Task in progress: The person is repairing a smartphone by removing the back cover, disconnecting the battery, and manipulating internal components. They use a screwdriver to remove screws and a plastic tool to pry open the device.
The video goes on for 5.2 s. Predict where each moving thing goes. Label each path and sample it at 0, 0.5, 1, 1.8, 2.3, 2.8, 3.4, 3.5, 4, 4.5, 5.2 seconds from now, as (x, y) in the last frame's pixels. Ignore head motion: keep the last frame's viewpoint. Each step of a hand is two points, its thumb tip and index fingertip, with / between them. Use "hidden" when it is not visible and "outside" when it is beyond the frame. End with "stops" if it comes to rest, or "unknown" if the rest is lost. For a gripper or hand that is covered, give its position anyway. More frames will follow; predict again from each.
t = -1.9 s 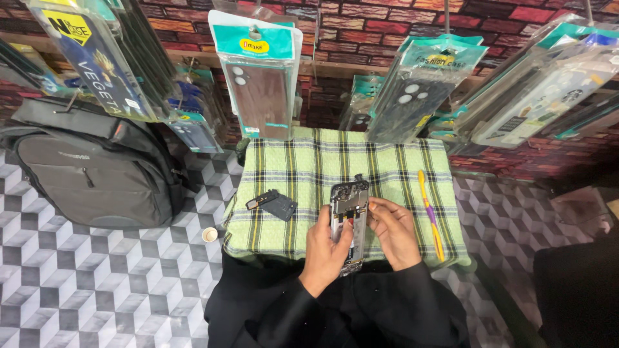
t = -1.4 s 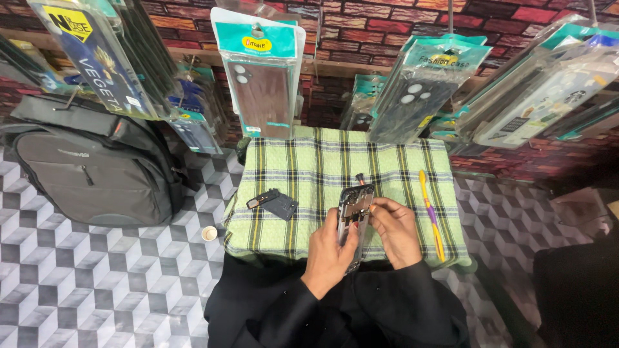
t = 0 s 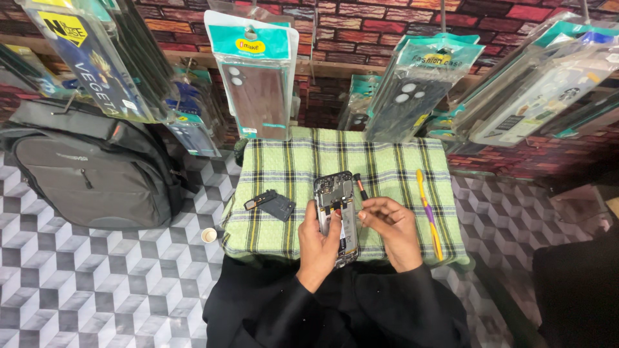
opened smartphone: (338, 217) (337, 227) (318, 213) (280, 199) (275, 190) (292, 192) (306, 192) (306, 191) (304, 192) (307, 193) (323, 192)
small black speaker module: (260, 199) (260, 199) (260, 199) (305, 196) (332, 194) (332, 230) (330, 230) (330, 230) (322, 234) (323, 235) (335, 234)
left hand: (337, 213)/(332, 209) (337, 216)/(334, 204) (317, 216)/(315, 201) (297, 228)/(279, 185) (290, 210)/(272, 179) (303, 208)/(291, 183) (315, 210)/(305, 184) (314, 210)/(304, 184) (315, 209)/(303, 185) (317, 210)/(306, 187) (330, 226)/(317, 182)
right hand: (364, 217)/(364, 204) (356, 217)/(357, 199) (353, 202)/(346, 194) (272, 223)/(271, 200) (337, 199)/(335, 187) (345, 229)/(342, 216) (347, 230)/(345, 214) (349, 229)/(346, 214) (339, 232)/(339, 215) (336, 230)/(338, 205) (348, 228)/(343, 213)

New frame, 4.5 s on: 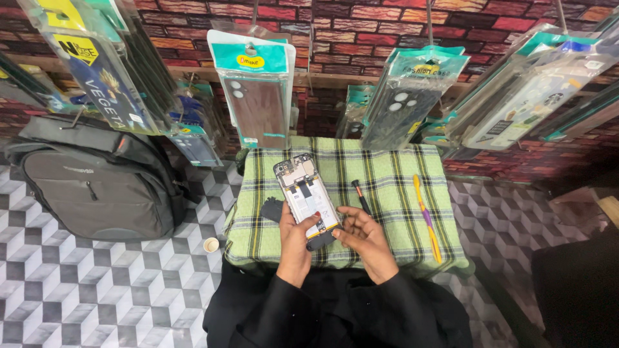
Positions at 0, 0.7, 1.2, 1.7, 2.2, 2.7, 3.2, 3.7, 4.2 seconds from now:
opened smartphone: (307, 199) (322, 197) (330, 191) stops
small black speaker module: (323, 239) (334, 238) (341, 231) (342, 231) (343, 231) (342, 232) (344, 230) stops
left hand: (317, 215)/(306, 193) (329, 230)/(316, 189) (329, 240)/(314, 191) (330, 241)/(315, 190) (333, 242)/(315, 187) (328, 247)/(315, 187) (328, 243)/(314, 187) (333, 243)/(314, 186) (336, 245)/(315, 186)
right hand: (335, 234)/(337, 210) (347, 232)/(342, 218) (353, 225)/(349, 214) (353, 225)/(347, 211) (349, 229)/(347, 208) (355, 224)/(348, 207) (352, 232)/(350, 202) (355, 230)/(349, 203) (355, 227)/(351, 204)

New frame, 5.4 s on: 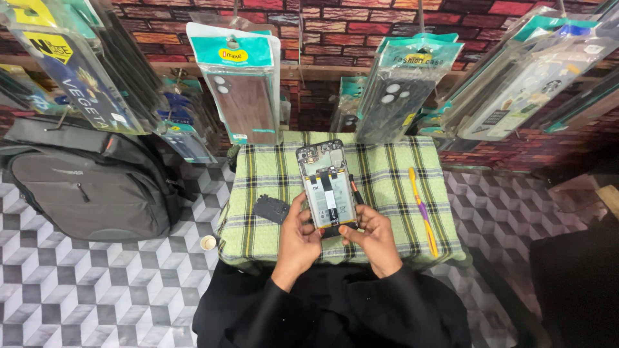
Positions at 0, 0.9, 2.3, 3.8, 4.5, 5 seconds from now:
opened smartphone: (327, 188) (285, 178) (297, 194) (292, 192) (287, 194) (283, 193)
small black speaker module: (337, 229) (318, 210) (317, 229) (316, 225) (310, 222) (307, 223)
black and orange screwdriver: (358, 195) (358, 195) (349, 201) (368, 197) (366, 185) (366, 183)
left hand: (317, 233)/(309, 189) (304, 217)/(277, 185) (303, 226)/(292, 190) (300, 226)/(284, 190) (295, 223)/(282, 191) (290, 227)/(276, 192)
right hand: (342, 229)/(343, 214) (380, 197)/(381, 182) (349, 212)/(352, 183) (364, 204)/(380, 185) (361, 189)/(376, 185) (363, 186)/(380, 183)

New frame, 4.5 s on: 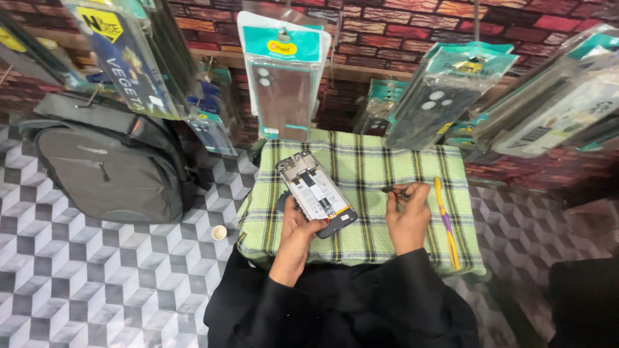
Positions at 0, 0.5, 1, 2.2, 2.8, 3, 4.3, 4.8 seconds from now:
left hand: (323, 222)/(311, 189) (318, 226)/(305, 189) (320, 227)/(304, 189) (318, 228)/(303, 191) (314, 227)/(298, 189) stops

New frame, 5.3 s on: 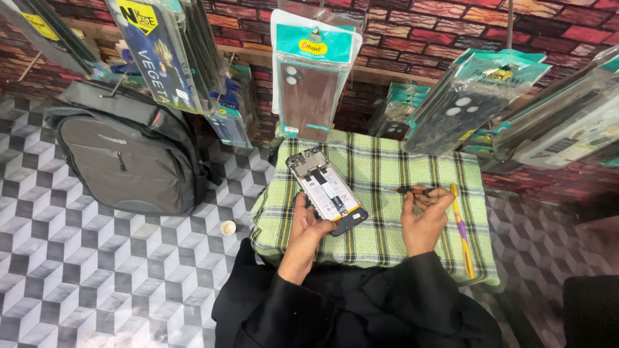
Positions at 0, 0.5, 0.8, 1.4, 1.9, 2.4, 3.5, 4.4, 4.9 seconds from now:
opened smartphone: (326, 189) (326, 190) (327, 189) (328, 189) (335, 190) (342, 189) (356, 196) (339, 190) (343, 190)
small black speaker module: (349, 221) (349, 222) (350, 220) (352, 221) (357, 225) (364, 227) (379, 228) (366, 219) (371, 220)
black and orange screwdriver: (412, 190) (412, 190) (412, 191) (431, 185) (400, 186) (402, 185) (396, 223) (376, 219) (402, 220)
left hand: (332, 226)/(318, 185) (332, 226)/(318, 186) (332, 226)/(318, 184) (334, 226)/(321, 187) (341, 228)/(325, 185) (343, 225)/(332, 185) (364, 233)/(349, 195) (352, 225)/(329, 189) (356, 224)/(334, 188)
right hand: (409, 194)/(429, 194) (408, 194)/(427, 194) (408, 193)/(427, 194) (419, 202)/(419, 175) (390, 194)/(390, 190) (389, 194)/(392, 191) (385, 241)/(387, 233) (366, 241)/(366, 237) (389, 230)/(387, 224)

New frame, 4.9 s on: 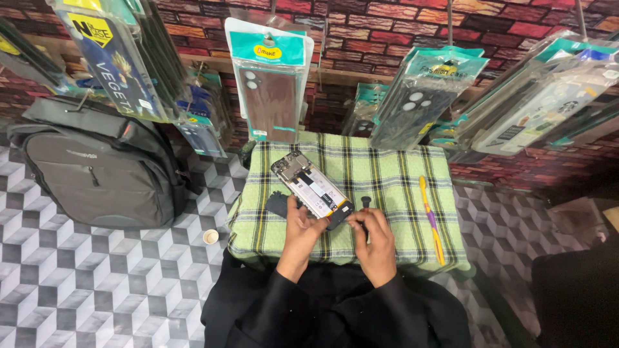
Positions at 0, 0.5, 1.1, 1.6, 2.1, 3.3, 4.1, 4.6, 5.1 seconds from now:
opened smartphone: (312, 189) (315, 192) (316, 192) (316, 195) (317, 192) (325, 197) stops
small black speaker module: (340, 216) (342, 219) (341, 221) (341, 221) (342, 219) (349, 224) stops
black and orange screwdriver: (367, 213) (360, 210) (358, 212) (361, 216) (362, 215) (388, 213) stops
left hand: (326, 221)/(304, 187) (330, 224)/(304, 188) (329, 224)/(304, 189) (329, 225)/(307, 189) (329, 224)/(303, 189) (336, 226)/(312, 192) stops
right hand: (355, 223)/(353, 217) (349, 225)/(348, 219) (349, 228)/(345, 220) (349, 228)/(346, 220) (350, 227)/(348, 217) (379, 216)/(414, 196) stops

